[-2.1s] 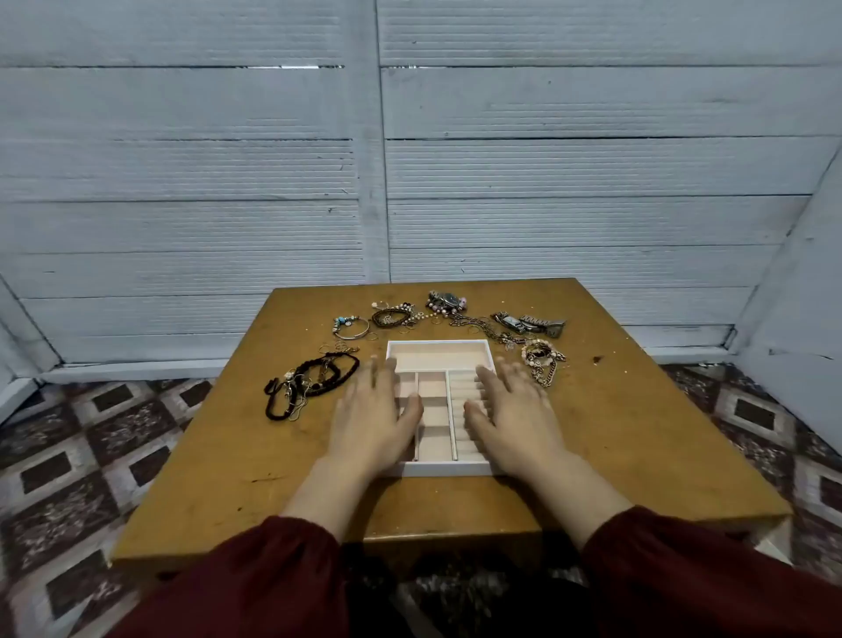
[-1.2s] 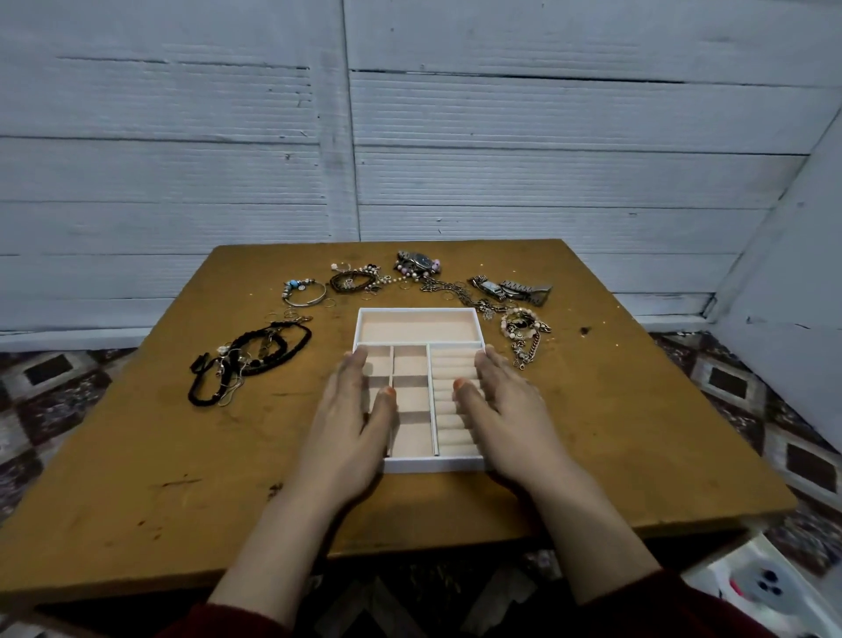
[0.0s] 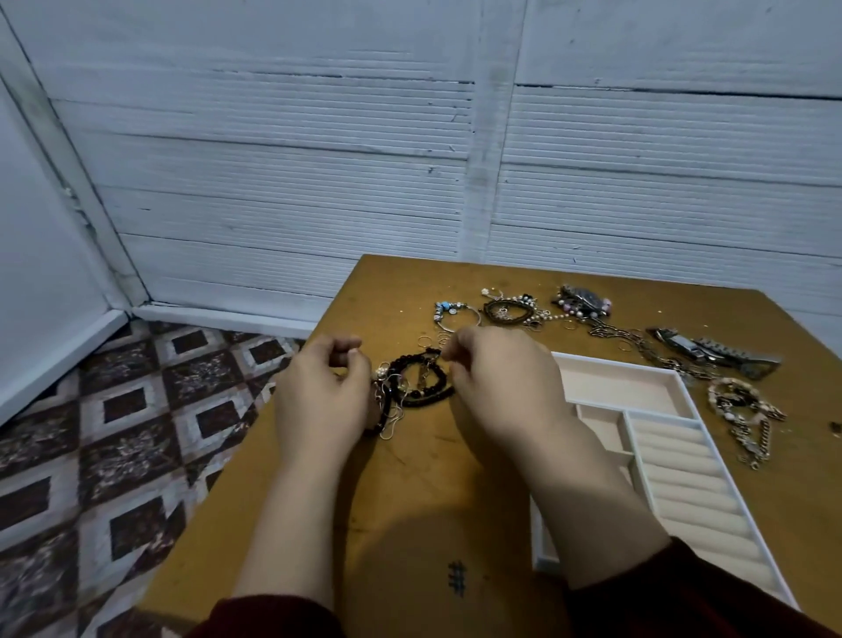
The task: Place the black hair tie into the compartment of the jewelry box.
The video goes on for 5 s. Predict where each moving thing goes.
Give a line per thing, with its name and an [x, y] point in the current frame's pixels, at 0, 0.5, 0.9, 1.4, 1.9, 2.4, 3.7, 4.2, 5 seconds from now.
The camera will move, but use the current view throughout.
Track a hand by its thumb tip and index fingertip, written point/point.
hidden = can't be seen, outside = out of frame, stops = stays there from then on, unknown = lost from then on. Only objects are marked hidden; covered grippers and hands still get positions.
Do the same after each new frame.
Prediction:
black beaded bracelet: [416, 378] [416, 378] [415, 376] [421, 377] [436, 353] [469, 331] [466, 366] [475, 407] [481, 395]
gold link chain bracelet: [426, 372] [426, 372] [426, 372] [426, 372] [426, 372] [426, 372] [457, 390] [437, 367] [425, 349]
left hand: [353, 346]/[360, 337] [344, 371]/[351, 362] [339, 368]/[350, 360] [341, 366]/[348, 357] [357, 364]/[365, 352] [429, 380]/[432, 365] [443, 355]/[447, 359] [426, 332]/[431, 333] [412, 304]/[423, 304]
right hand: [459, 355]/[442, 348] [434, 366]/[420, 357] [426, 377]/[429, 363] [432, 369]/[445, 355] [444, 321]/[446, 317] [487, 290]/[482, 286] [475, 330]/[468, 329] [470, 380]/[467, 384] [487, 361]/[476, 364]

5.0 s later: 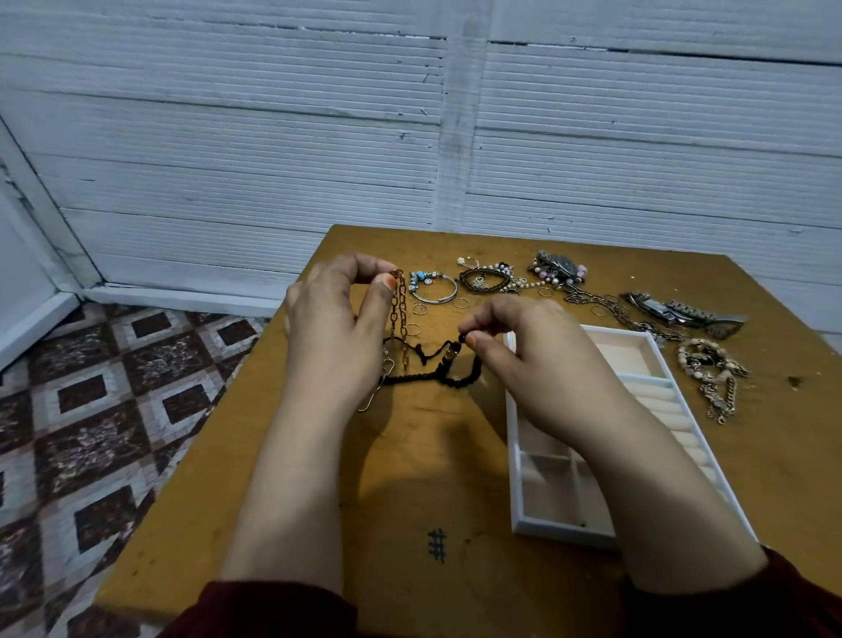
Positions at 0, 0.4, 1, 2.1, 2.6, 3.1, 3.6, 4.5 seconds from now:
black beaded bracelet: [459, 363] [553, 348] [681, 340] [661, 352] [661, 351] [658, 353] [618, 357] [593, 375]
gold link chain bracelet: [400, 316] [474, 307] [559, 331] [543, 367] [540, 388] stops
left hand: [384, 268]/[396, 268] [457, 254]/[471, 253] [541, 283]/[557, 279] [539, 330]/[540, 346] [539, 367]/[543, 372] [537, 349]/[544, 352] [512, 308]/[516, 317] [508, 311]/[512, 316]
right hand: [466, 327]/[453, 331] [569, 309]/[555, 310] [697, 300]/[692, 291] [678, 313]/[669, 305] [675, 314]/[665, 307] [674, 316]/[666, 308] [626, 319]/[622, 314] [606, 347]/[602, 338]

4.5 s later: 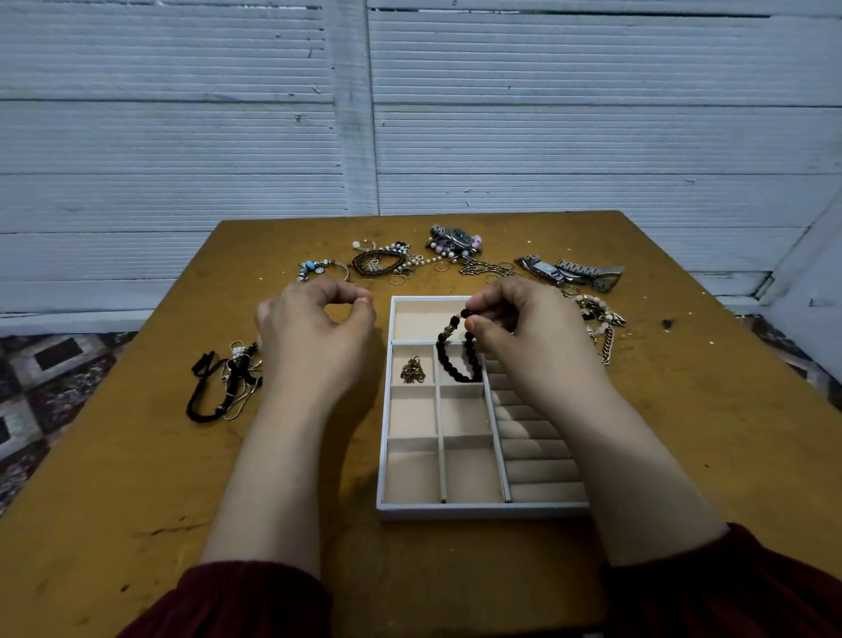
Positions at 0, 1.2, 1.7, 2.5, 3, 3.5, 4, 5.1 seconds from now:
black beaded bracelet: [459, 347] [448, 363] stops
large black braided cord band: [253, 366] [253, 366] [253, 366] [253, 366] [253, 366] [246, 364] [252, 354] [232, 306]
left hand: [364, 293]/[373, 298] [354, 292]/[366, 290] [356, 291]/[366, 290] [350, 287]/[364, 288] [250, 319]/[259, 317] [164, 333]/[176, 330] [154, 332]/[166, 330] [211, 392]/[200, 401]
right hand: [472, 317]/[465, 308] [448, 330]/[414, 302] [465, 352]/[448, 344] [443, 327]/[438, 318] [310, 330]/[297, 317] [284, 358]/[273, 344] [291, 341]/[285, 331] [240, 248]/[243, 245]

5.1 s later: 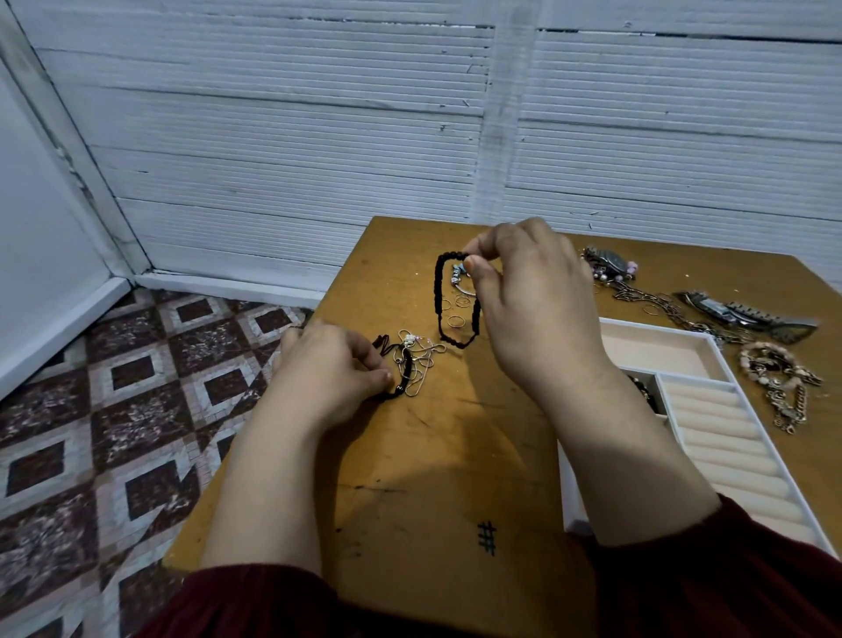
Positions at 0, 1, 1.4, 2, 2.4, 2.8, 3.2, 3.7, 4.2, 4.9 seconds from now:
large black braided cord band: [457, 299] [482, 305] [505, 295] [497, 344] [468, 383] [479, 392] stops
small black cord band: [395, 368] [423, 309] [445, 284] [454, 275] [448, 280] [441, 277] [423, 284] [423, 268] [414, 340] [415, 333]
thin metal chain necklace: [417, 364] [417, 364] [428, 352] [437, 351] [435, 352] [430, 349] [435, 344] [455, 290] [471, 228] [492, 318]
left hand: [395, 372]/[389, 378] [422, 290]/[426, 284] [450, 260]/[458, 253] [456, 250]/[465, 236] [454, 253]/[459, 242] [442, 248]/[449, 235] [411, 266]/[418, 257] [390, 300]/[395, 298] [388, 344]/[390, 348] [389, 331]/[389, 335]
right hand: [470, 247]/[465, 244] [506, 254]/[498, 252] [537, 240]/[527, 233] [512, 305]/[510, 302] [458, 385]/[466, 377] [434, 323]/[434, 312] [437, 306]/[449, 318] [463, 221]/[467, 233] [489, 150]/[486, 160] [498, 275]/[501, 282]

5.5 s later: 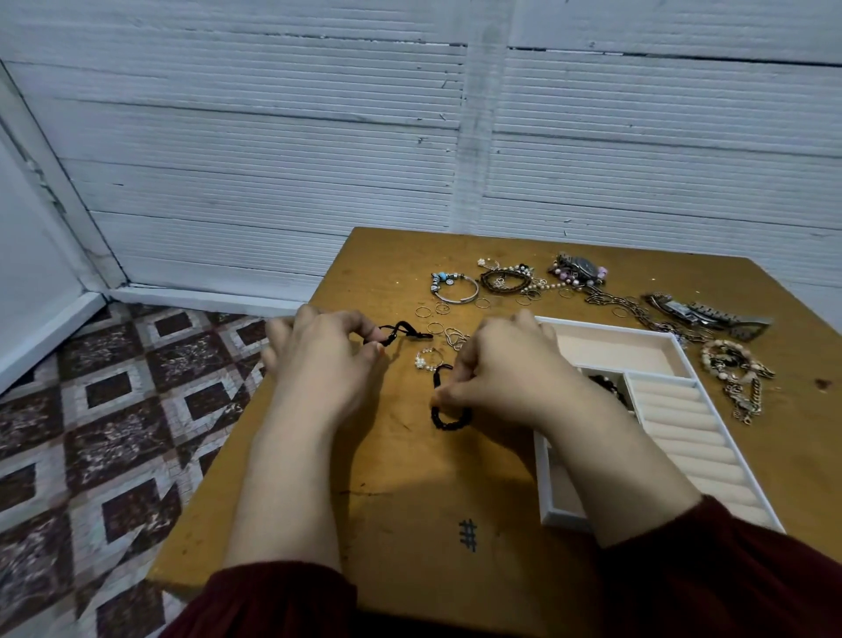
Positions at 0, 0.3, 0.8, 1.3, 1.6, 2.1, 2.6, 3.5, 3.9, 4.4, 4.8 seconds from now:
large black braided cord band: [449, 399] [442, 393] [489, 348] [626, 315] [680, 339] [675, 359] [652, 367] [647, 372] stops
small black cord band: [401, 332] [410, 334] [429, 295] [576, 276] [648, 309] [610, 377] [596, 417] [587, 425] stops
left hand: [381, 332]/[382, 331] [389, 334]/[389, 333] [408, 300]/[410, 294] [526, 279]/[532, 270] [583, 303]/[595, 295] [562, 338]/[578, 339] [563, 379]/[578, 387] [577, 429]/[594, 380] [561, 416]/[584, 419] [580, 427]/[576, 417] [549, 389]/[580, 400]
right hand: [424, 394]/[455, 387] [432, 406]/[448, 389] [496, 319]/[501, 326] [647, 265]/[649, 277] [723, 282]/[728, 298] [720, 313]/[723, 331] [673, 323]/[691, 342] [671, 328]/[684, 345] [675, 330]/[689, 347] [679, 329]/[688, 345] [674, 333]/[686, 352]

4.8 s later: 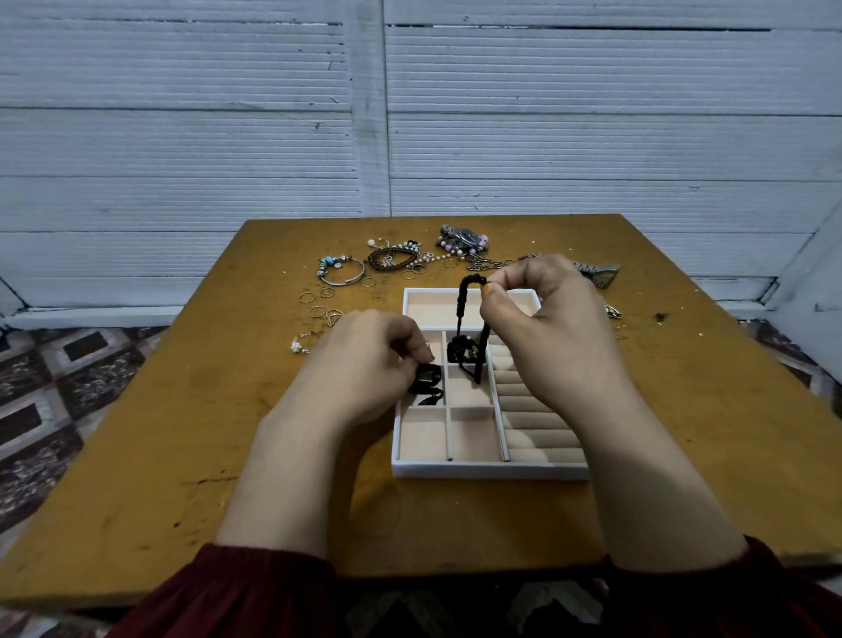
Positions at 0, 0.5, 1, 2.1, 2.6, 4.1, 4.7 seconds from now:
large black braided cord band: [471, 328] [472, 328] [473, 329] [466, 361] [463, 377] [460, 386] [468, 388]
left hand: [403, 353]/[428, 359] [432, 356]/[419, 360] [425, 363]/[411, 362] [382, 322]/[389, 320] [381, 321]/[388, 320] [376, 317]/[384, 315] [374, 309]/[379, 308]
right hand: [482, 285]/[486, 301] [486, 286]/[485, 299] [490, 286]/[487, 299] [478, 328]/[482, 342] [461, 366]/[464, 378] [455, 378]/[472, 374] [449, 359]/[459, 368]

